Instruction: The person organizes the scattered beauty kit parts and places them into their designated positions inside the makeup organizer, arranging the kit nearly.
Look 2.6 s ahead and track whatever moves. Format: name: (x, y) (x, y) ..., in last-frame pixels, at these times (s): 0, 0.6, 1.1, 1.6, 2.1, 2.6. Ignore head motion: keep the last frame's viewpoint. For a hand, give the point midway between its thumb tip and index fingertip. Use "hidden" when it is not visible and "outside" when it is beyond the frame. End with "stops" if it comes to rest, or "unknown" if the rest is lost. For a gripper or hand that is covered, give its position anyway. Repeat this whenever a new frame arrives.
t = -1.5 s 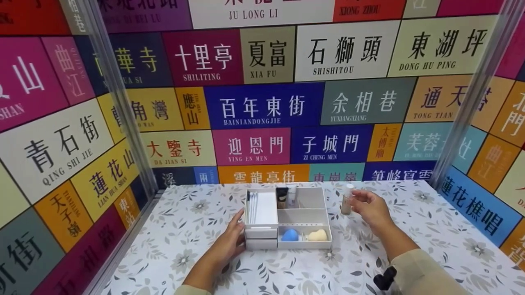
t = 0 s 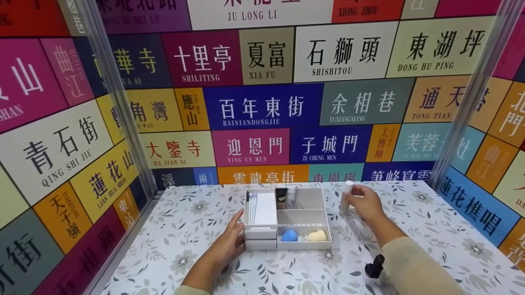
beige foundation bottle with white cap: (345, 199) (339, 186) (321, 185) (316, 188) (314, 194) (311, 199)
right hand: (351, 186) (344, 175) (327, 174) (320, 175) (318, 179) (315, 186)

